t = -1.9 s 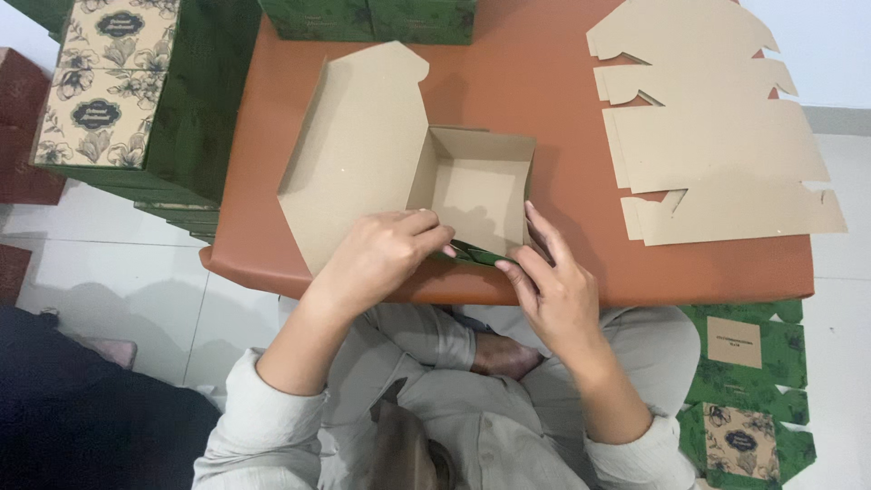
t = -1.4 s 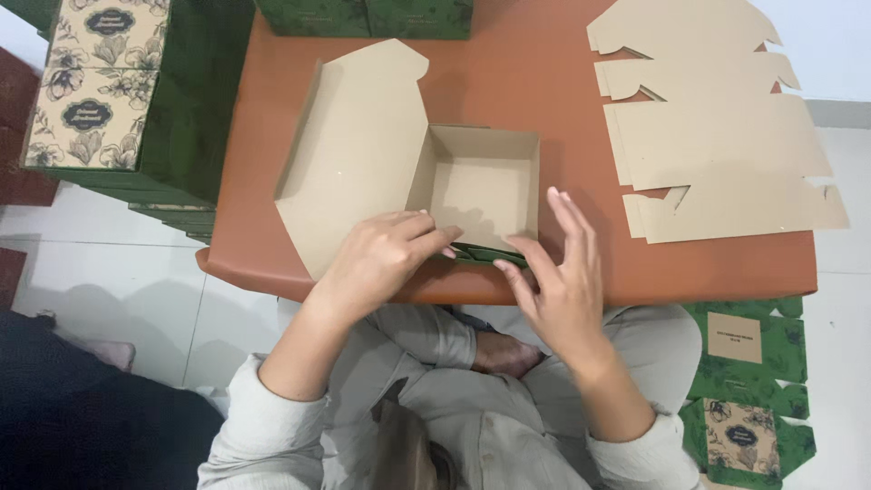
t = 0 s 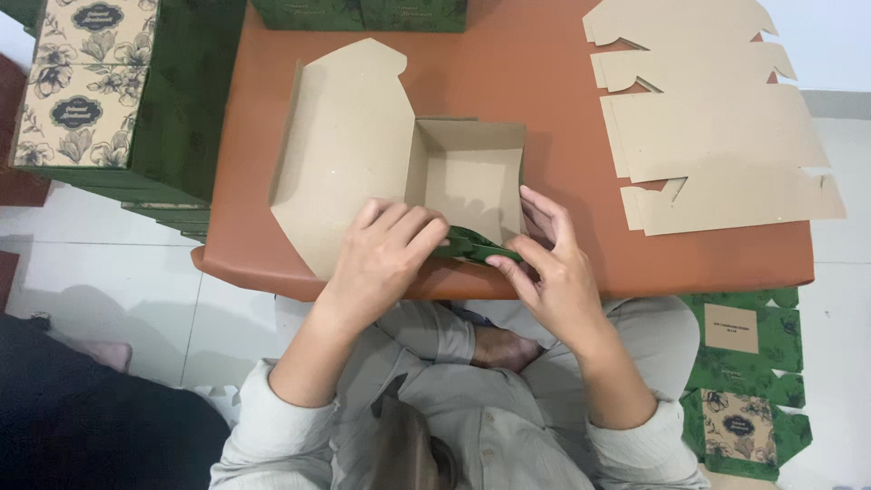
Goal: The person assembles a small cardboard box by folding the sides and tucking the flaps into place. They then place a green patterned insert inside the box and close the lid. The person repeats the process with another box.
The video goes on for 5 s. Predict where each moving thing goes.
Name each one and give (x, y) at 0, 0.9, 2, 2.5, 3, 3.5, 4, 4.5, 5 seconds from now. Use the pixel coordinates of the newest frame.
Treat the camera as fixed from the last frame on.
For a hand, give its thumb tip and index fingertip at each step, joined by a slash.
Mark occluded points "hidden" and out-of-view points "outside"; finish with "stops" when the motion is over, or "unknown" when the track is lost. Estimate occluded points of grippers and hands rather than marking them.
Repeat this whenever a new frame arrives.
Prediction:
left hand: (442, 228)/(438, 238) (432, 236)/(422, 239) (404, 296)/(393, 270) (417, 242)/(404, 231) (453, 285)/(422, 300) (428, 239)/(435, 230) (449, 237)/(452, 236) (455, 243)/(459, 244) (463, 246)/(466, 248)
right hand: (488, 257)/(507, 258) (495, 251)/(507, 224) (454, 250)/(443, 245) (450, 255)/(434, 247) (496, 254)/(511, 225) (499, 252)/(513, 246) (487, 252)/(500, 249) stops

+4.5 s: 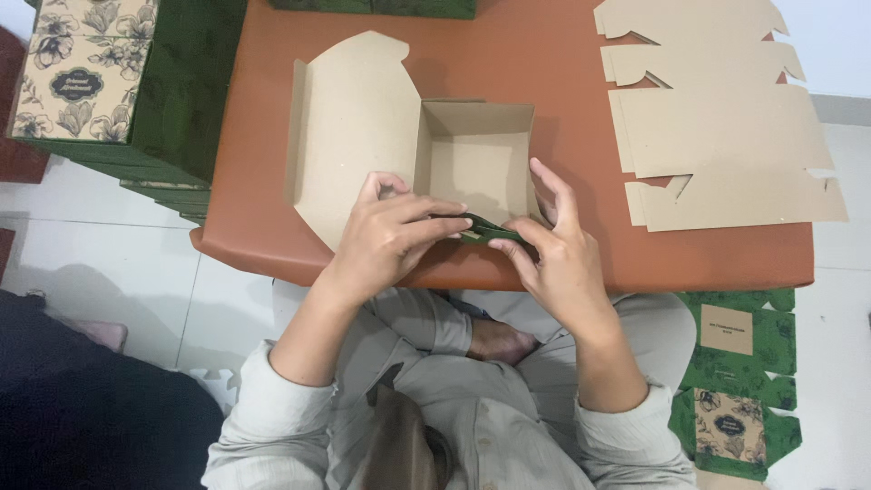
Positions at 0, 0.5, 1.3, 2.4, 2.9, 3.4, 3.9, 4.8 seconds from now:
green floral cardboard box: (457, 167) (455, 171) (453, 169) (452, 171) (465, 174) (455, 182) (457, 181) (458, 201)
left hand: (459, 228)/(463, 230) (468, 231)/(470, 234) (442, 232)/(456, 219) (451, 233)/(464, 222) (441, 239)/(447, 236) (379, 189)/(392, 182) (355, 97)/(331, 106) (384, 210)/(393, 141)
right hand: (491, 241)/(507, 235) (492, 245)/(506, 239) (491, 240)/(504, 237) (487, 245)/(503, 238) (477, 272)/(499, 228) (526, 220)/(553, 159) (569, 71)/(579, 62) (522, 208)/(533, 159)

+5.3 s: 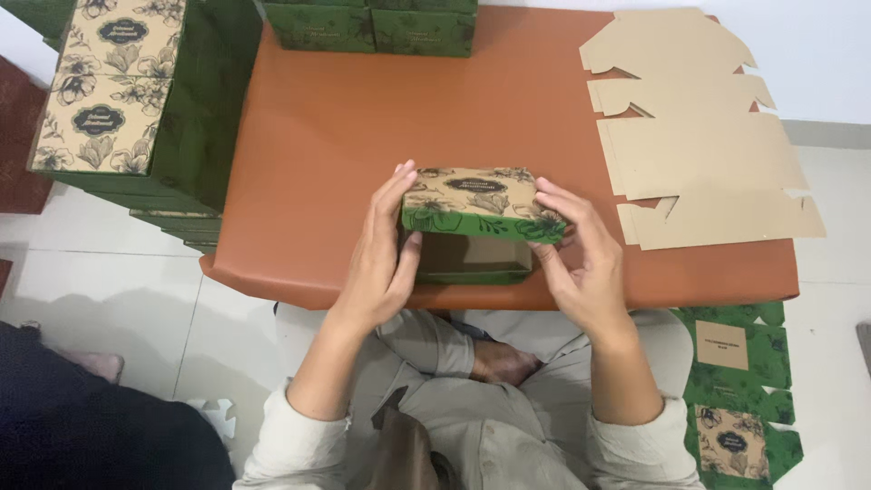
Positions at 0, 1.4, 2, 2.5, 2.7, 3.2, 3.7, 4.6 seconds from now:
left hand: (414, 237)/(416, 176) (399, 258)/(421, 183) (405, 265)/(418, 241) (401, 264)/(408, 249) (404, 269)/(405, 258) (404, 265)/(407, 257) (406, 267)/(411, 248) (388, 291)/(373, 230)
right hand: (530, 235)/(536, 198) (520, 246)/(527, 209) (523, 269)/(526, 251) (527, 267)/(523, 261) (524, 268)/(520, 261) (522, 264)/(518, 263) (509, 274)/(532, 232) (484, 308)/(523, 281)

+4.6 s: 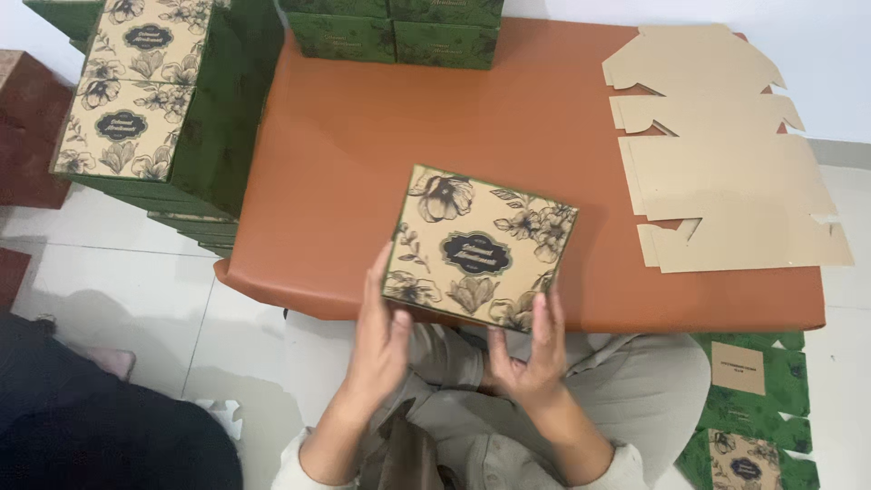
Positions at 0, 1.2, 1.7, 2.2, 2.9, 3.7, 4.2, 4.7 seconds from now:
green floral cardboard box: (478, 250) outside hidden hidden outside stops
die-cut box blank with green underside: hidden hidden hidden hidden hidden hidden (731, 178) (642, 229)
flat brown die-cut box blank: (717, 152) (717, 152) (717, 152) (717, 152) (717, 152) (719, 161) (718, 159) (654, 213)
left hand: (403, 311)/(389, 245) (381, 233)/(365, 200) (384, 239)/(368, 205) (378, 232)/(364, 201) (392, 246)/(382, 208) (387, 246)/(376, 210) (385, 244)/(373, 212) (424, 286)/(387, 234)
right hand: (498, 326)/(539, 302) outside unknown

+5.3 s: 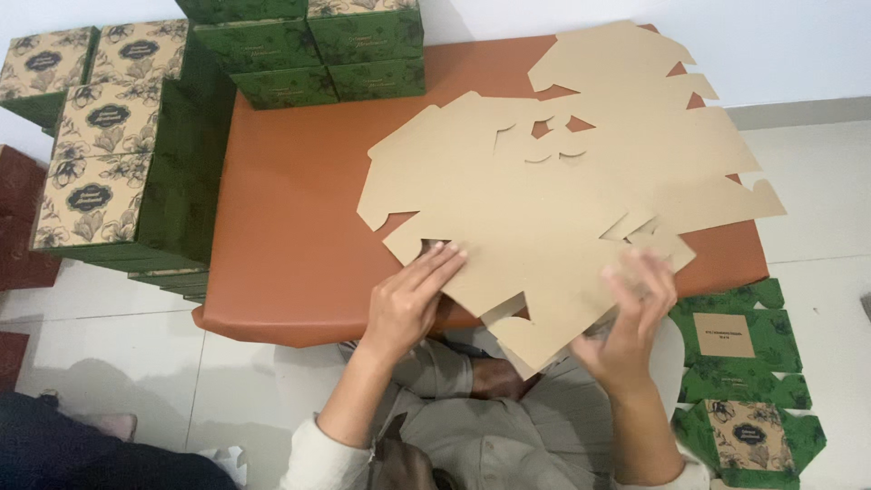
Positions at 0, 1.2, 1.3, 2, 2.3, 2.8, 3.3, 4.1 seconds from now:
die-cut box blank with green underside: (514, 229) (394, 279) (392, 282) (377, 253) (387, 233) (374, 227) (368, 218) (370, 227)
flat brown die-cut box blank: (544, 211) (602, 181) (613, 187) (709, 84) (646, 116) (644, 128) stops
left hand: (445, 279)/(465, 260) (331, 348)/(344, 317) (318, 349)/(328, 319) (348, 329)/(359, 303) (366, 310)/(394, 287) (373, 297)/(396, 277) (407, 295)/(412, 270) (463, 281)/(448, 272)
right hand: (562, 301)/(605, 274) (689, 236)/(690, 222) (737, 222)/(731, 203) (789, 170)/(790, 139) (692, 196)/(706, 177) (674, 207)/(722, 194) (479, 324)/(476, 265) (490, 256)/(503, 236)

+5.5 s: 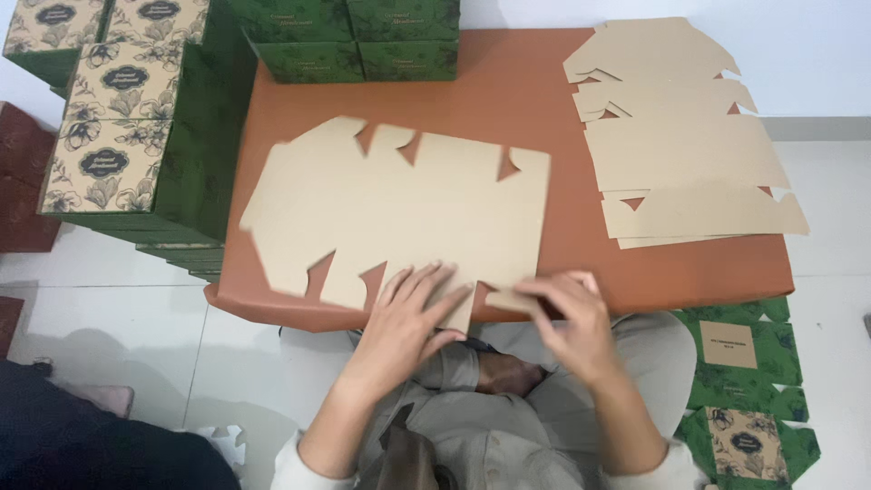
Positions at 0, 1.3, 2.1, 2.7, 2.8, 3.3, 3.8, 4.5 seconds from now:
die-cut box blank with green underside: (401, 218) (418, 209) (416, 211) (413, 210) (412, 212) (419, 219) (448, 242) (462, 225)
left hand: (463, 339)/(470, 288) (506, 363)/(508, 312) (526, 289)/(510, 211) (540, 288)/(530, 201) (536, 288)/(530, 202) (558, 336)/(541, 237) (442, 363)/(470, 345) (448, 353)/(458, 327)
right hand: (526, 300)/(512, 284) (551, 196)/(545, 181) (559, 242)/(539, 225) (557, 230)/(540, 210) (567, 236)/(547, 214) (582, 259)/(563, 229) (564, 330)/(571, 290) (510, 334)/(499, 327)

